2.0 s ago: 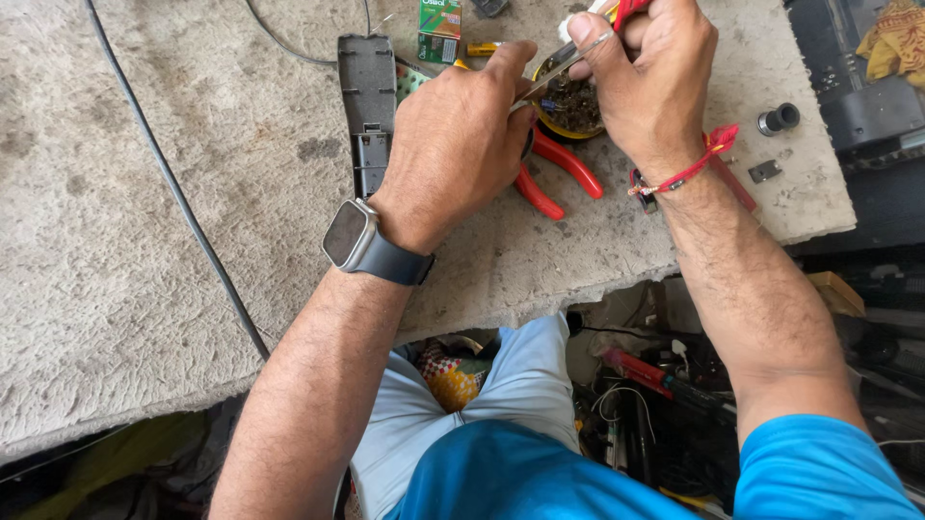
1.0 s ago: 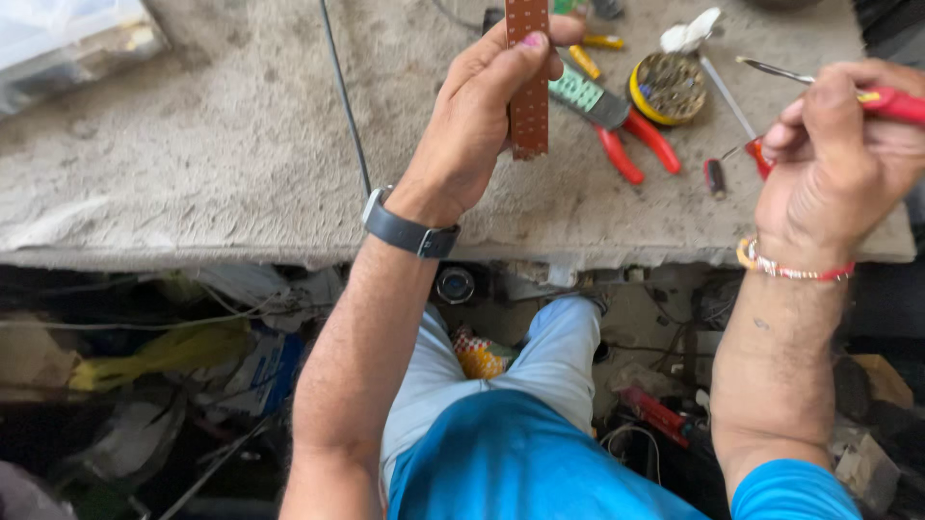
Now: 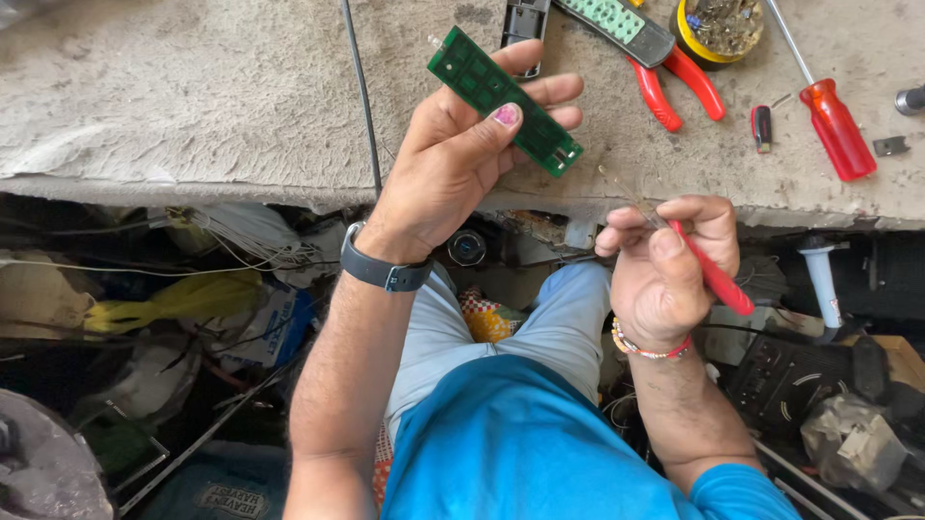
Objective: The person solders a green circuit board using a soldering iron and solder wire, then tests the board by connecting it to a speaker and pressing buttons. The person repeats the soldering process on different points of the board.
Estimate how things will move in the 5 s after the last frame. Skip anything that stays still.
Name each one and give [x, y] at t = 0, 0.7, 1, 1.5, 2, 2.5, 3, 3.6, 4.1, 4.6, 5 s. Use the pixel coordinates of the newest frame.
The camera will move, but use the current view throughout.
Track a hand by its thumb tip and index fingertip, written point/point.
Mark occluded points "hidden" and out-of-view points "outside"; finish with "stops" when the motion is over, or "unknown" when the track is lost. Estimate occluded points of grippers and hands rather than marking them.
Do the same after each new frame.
red-handled blade tool: [694, 256] [655, 250] [621, 250] [619, 246] [605, 249] [601, 241] [601, 245] [606, 243] [600, 244] [607, 239] [609, 240]
left hand: [513, 111]/[532, 46] [509, 106]/[522, 59] [509, 106]/[518, 58] [506, 104]/[510, 50] stops
right hand: [672, 234]/[670, 209] [632, 227]/[637, 200] [603, 231]/[614, 214] [587, 234]/[612, 206] [577, 245]/[601, 207] [567, 234]/[598, 203] [569, 242]/[597, 208] [573, 231]/[602, 204] [571, 234]/[600, 209] [574, 238]/[603, 211] [579, 236]/[605, 205]

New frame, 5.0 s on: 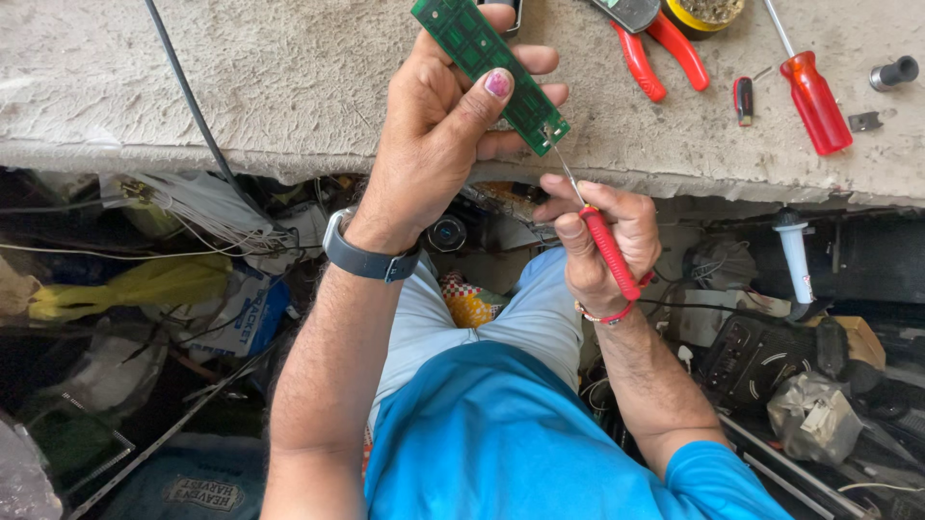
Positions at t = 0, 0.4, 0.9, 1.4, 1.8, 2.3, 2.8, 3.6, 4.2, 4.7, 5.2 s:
green circuit board: [490, 66] [482, 65] [479, 66] [476, 66] [477, 69] [478, 73] [484, 78] [487, 83] [484, 80] [519, 59] [526, 78]
red-handled blade tool: [597, 222] [643, 223] [639, 177] [646, 177] [595, 226] [592, 214] [591, 222] [588, 228] [832, 149] [819, 87] [810, 41]
left hand: [501, 77]/[502, 13] [498, 73]/[486, 1] [498, 79]/outside [495, 79]/outside [488, 78]/[469, 6] [487, 85]/[472, 20] [487, 88]/[470, 2] [491, 91]/[474, 7] [493, 99]/[487, 13] [526, 74]/[540, 43] [525, 91]/[528, 46]
right hand: [566, 218]/[593, 186] [631, 222]/[633, 187] [628, 164]/[631, 142] [630, 172]/[644, 145] [552, 223]/[567, 217] [557, 208]/[558, 213] [560, 223]/[555, 225] [564, 227]/[554, 231] [768, 130]/[810, 91] outside/[887, 181] [829, 258]/[814, 243]

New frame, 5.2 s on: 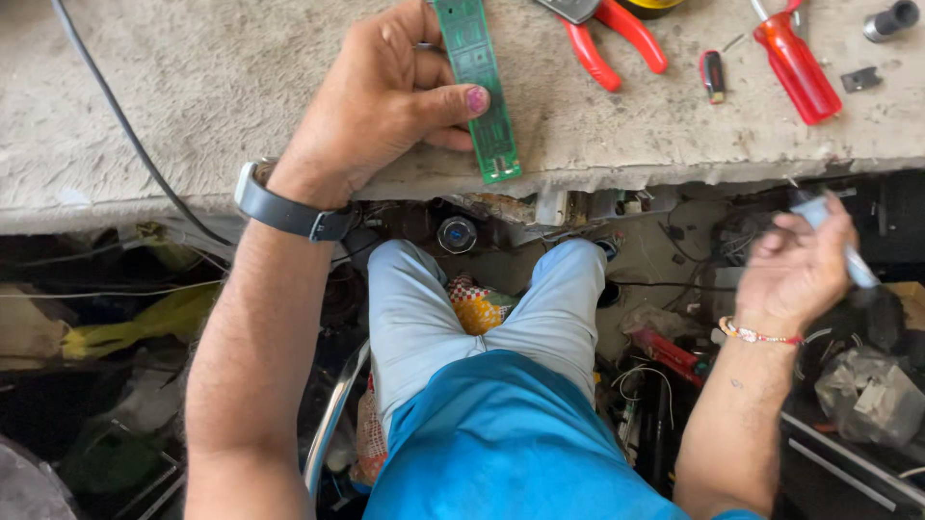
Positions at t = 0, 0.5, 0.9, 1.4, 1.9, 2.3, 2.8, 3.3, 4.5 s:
green circuit board: [477, 79] [456, 62] [456, 70] [448, 57] [441, 50] stops
grey-blue soldering iron: [824, 224] [890, 215] [756, 134] [812, 189] [700, 163] [683, 165] stops
left hand: [476, 94]/[474, 46] [463, 72]/outside [469, 103]/[445, 5] [457, 71]/[441, 9] [452, 65]/outside [456, 66]/outside [459, 66]/outside [461, 62]/outside [458, 65]/outside
right hand: [858, 227]/[841, 210] [880, 261]/[917, 240] [717, 165]/[770, 134] [869, 224]/[836, 201] [750, 167]/[743, 164] [731, 170]/[734, 168] stops

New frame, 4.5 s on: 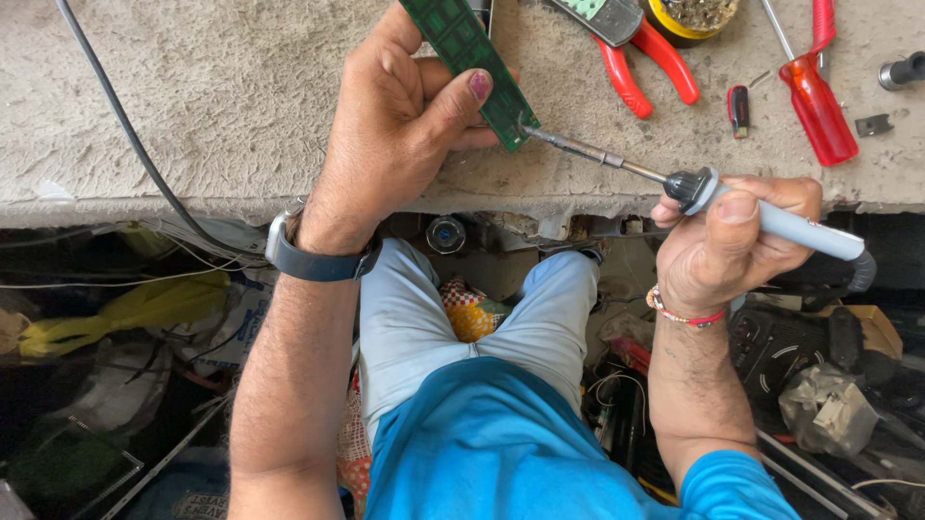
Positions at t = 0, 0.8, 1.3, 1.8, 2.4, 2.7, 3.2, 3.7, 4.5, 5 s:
grey-blue soldering iron: [691, 189] [689, 189] [689, 189] [687, 187] [674, 198] stops
right hand: [743, 200]/[744, 194] [738, 201]/[742, 189] [735, 201]/[744, 186] [733, 198]/[742, 185] [712, 222]/[733, 190] [708, 223]/[731, 193] [704, 228]/[728, 194] [708, 226]/[730, 193] [717, 221]/[737, 190] [717, 217]/[734, 190]

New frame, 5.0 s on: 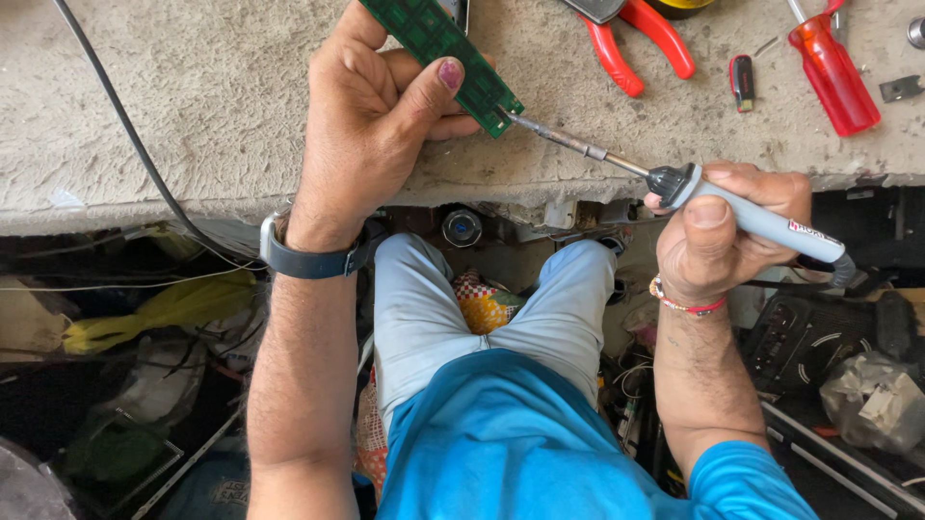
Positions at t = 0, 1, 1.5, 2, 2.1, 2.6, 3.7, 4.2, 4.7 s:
green circuit board: [438, 51] [439, 60] [443, 64] [440, 71] [440, 70] [441, 73] [480, 87] [498, 102] [498, 102]
grey-blue soldering iron: [673, 185] [752, 174] [756, 184] [763, 181] [764, 181] [764, 185] [849, 141] [853, 131] [835, 121]
left hand: [452, 66]/[433, 10] [447, 77]/[436, 23] [443, 84]/[436, 24] [439, 90]/[432, 24] [440, 90]/[433, 25] [441, 91]/[434, 31] [477, 103]/[434, 14] outside outside
right hand: [713, 210]/[736, 179] [815, 191]/[791, 180] [816, 202]/[787, 194] [826, 205]/[780, 204] [829, 205]/[785, 203] [830, 205]/[785, 203] [921, 197]/[874, 162] [851, 203]/[899, 157] [823, 188]/[856, 159]

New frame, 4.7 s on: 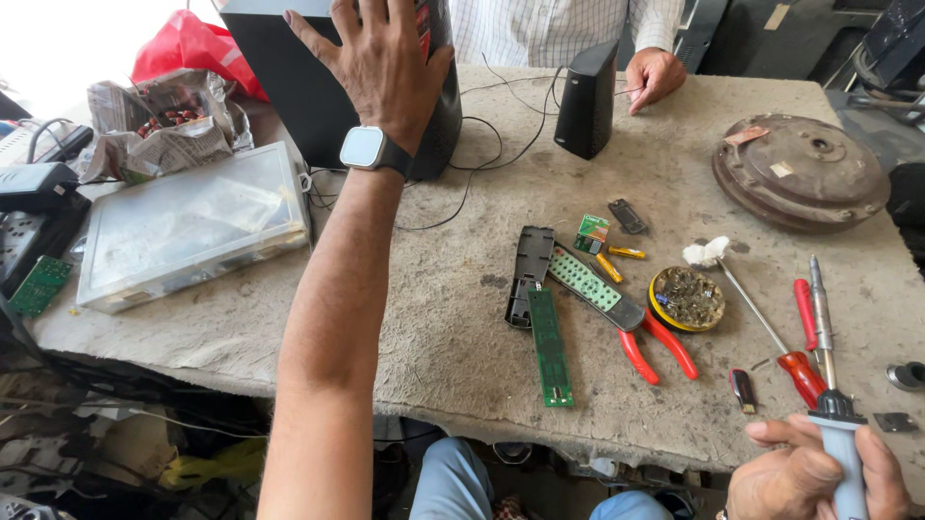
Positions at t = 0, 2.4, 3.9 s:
grey-blue soldering iron: [834, 404] [836, 406] [810, 411]
large black speaker box: [340, 79] hidden [411, 192]
right hand: [833, 464]/[866, 442] [839, 455]/[866, 433] [817, 449]/[844, 430]

